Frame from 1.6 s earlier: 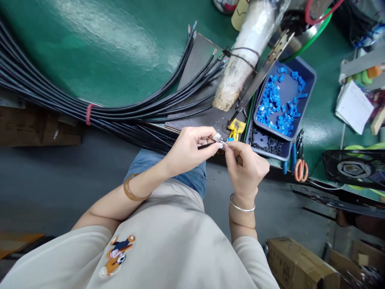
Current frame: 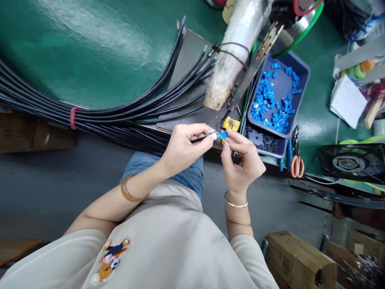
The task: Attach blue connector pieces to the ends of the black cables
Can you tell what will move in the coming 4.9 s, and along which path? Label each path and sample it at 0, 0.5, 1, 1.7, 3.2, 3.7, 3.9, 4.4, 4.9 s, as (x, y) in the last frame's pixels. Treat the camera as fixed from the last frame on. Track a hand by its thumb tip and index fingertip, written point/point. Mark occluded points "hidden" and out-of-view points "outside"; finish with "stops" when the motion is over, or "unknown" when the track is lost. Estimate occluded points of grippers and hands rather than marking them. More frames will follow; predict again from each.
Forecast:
black cable: (199, 140) (200, 129) (200, 127) (201, 127) (200, 140) (197, 138) (198, 134) (202, 128) (201, 134)
blue connector piece: (223, 136) (224, 127) (224, 126) (225, 126) (221, 141) (222, 136) (221, 133) (224, 127) (222, 133)
left hand: (215, 137)/(214, 143) (214, 130)/(215, 135) (215, 127)/(213, 134) (215, 127)/(215, 135) (214, 144)/(208, 147) (214, 136)/(211, 145) (215, 135)/(213, 143) (215, 129)/(218, 135) (215, 136)/(218, 141)
right hand: (224, 146)/(225, 146) (225, 139)/(225, 140) (225, 136)/(226, 138) (225, 136)/(225, 137) (225, 143)/(226, 145) (223, 143)/(222, 142) (223, 140)/(221, 140) (224, 134)/(223, 134) (222, 141)/(223, 144)

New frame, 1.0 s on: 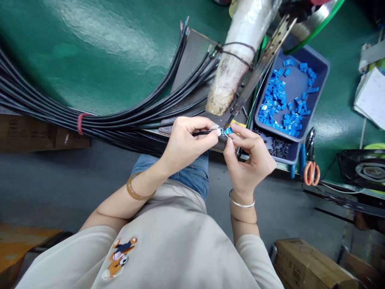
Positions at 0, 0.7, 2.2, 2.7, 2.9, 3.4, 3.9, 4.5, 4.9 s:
black cable: (202, 132) (203, 133) (202, 146) (199, 144) (200, 140) (204, 134) (203, 139) hidden hidden
blue connector piece: (228, 132) (229, 132) (224, 147) (225, 142) (224, 139) (228, 133) (226, 138) hidden hidden
length of solder wire: (227, 136) (225, 135) hidden hidden hidden hidden hidden (265, 136) (272, 141)
left hand: (218, 132)/(216, 140) (218, 133)/(218, 141) (217, 150)/(211, 154) (217, 143)/(213, 152) (218, 141)/(215, 149) (218, 135)/(221, 140) (217, 142)/(221, 147) (84, 120)/(82, 93) (92, 89)/(93, 91)
right hand: (228, 142)/(229, 145) (228, 142)/(228, 144) (229, 149)/(229, 152) (226, 149)/(225, 149) (226, 146)/(223, 147) (227, 140)/(226, 141) (225, 147)/(226, 150) (251, 163)/(254, 166) (253, 161)/(256, 163)

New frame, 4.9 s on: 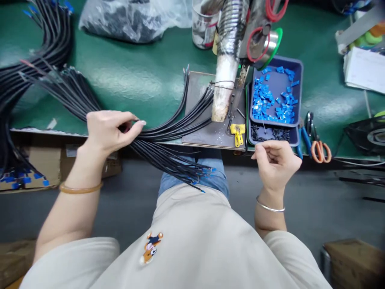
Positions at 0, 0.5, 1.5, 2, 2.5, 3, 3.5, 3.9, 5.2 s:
black cable: hidden hidden (212, 152) (213, 147) (213, 148) (213, 150) (211, 175) (207, 149) (213, 148)
length of solder wire: (264, 130) (275, 132) (264, 106) (250, 122) (247, 120) (247, 120) (269, 104) (263, 98) (245, 118)
left hand: (142, 125)/(141, 126) (180, 130)/(175, 117) (223, 154)/(222, 152) (231, 148)/(225, 147) (231, 148)/(224, 148) (232, 151)/(223, 149) (218, 195)/(221, 201) (223, 149)/(221, 147) (229, 149)/(225, 151)
right hand: (254, 147)/(257, 149) (264, 147)/(266, 149) (272, 132)/(271, 131) (239, 147)/(238, 147) (232, 147)/(231, 146) (229, 149)/(229, 149) (271, 138)/(267, 137) (259, 134)/(258, 133) (233, 143)/(231, 144)

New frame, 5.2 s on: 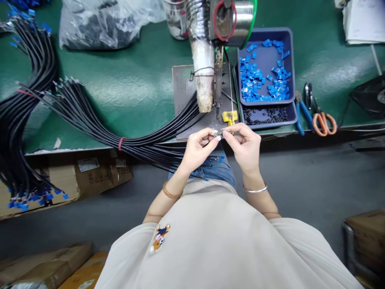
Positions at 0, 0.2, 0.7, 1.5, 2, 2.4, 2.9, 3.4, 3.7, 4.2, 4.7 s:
black cable: (206, 140) (206, 141) (208, 151) (195, 143) (201, 136) (204, 134) (204, 135) (204, 132) (204, 129) (204, 129) (203, 123)
blue connector piece: hidden hidden hidden hidden (249, 119) (224, 128) (227, 127) (221, 127) (220, 125) (219, 125) (218, 120)
length of solder wire: (232, 103) (231, 103) (249, 115) hidden hidden hidden hidden hidden hidden hidden hidden
left hand: (222, 138)/(218, 140) (220, 139)/(217, 136) (219, 156)/(221, 157) (206, 137)/(208, 131) (218, 134)/(212, 137) (220, 134)/(215, 138) (221, 135)/(215, 137) (219, 131)/(215, 135) (220, 129)/(216, 134) (218, 130)/(215, 132) (220, 123)/(214, 125)
right hand: (224, 131)/(223, 132) (223, 133)/(222, 135) (264, 118)/(257, 117) (271, 82)/(274, 88) (251, 115)/(259, 118) (227, 133)/(226, 134) (229, 132)/(229, 131) (228, 131)/(228, 132) (225, 132)/(226, 134) (225, 131)/(224, 135) (224, 125)/(224, 129)

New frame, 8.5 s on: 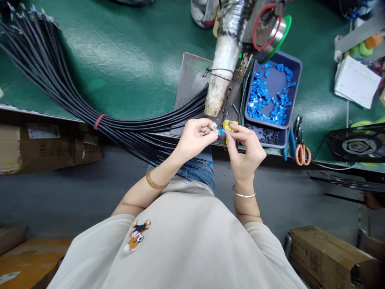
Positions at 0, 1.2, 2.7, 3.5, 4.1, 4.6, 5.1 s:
black cable: (205, 132) (206, 134) (206, 135) (199, 160) (202, 148) stops
blue connector piece: (221, 132) (223, 129) (222, 130) (222, 164) (226, 143) (225, 139) (224, 139)
length of solder wire: hidden hidden hidden (268, 146) (250, 116) (246, 119) (242, 119)
left hand: (218, 135)/(214, 137) (217, 134)/(216, 135) (217, 133)/(214, 136) (213, 166)/(205, 172) (215, 146)/(211, 152) (217, 147)/(215, 148) (217, 146)/(212, 149)
right hand: (228, 137)/(228, 136) (224, 136)/(224, 140) (223, 137)/(222, 141) (303, 172)/(283, 164) (231, 141)/(230, 144) (223, 144)/(222, 146) (223, 145)/(222, 142)

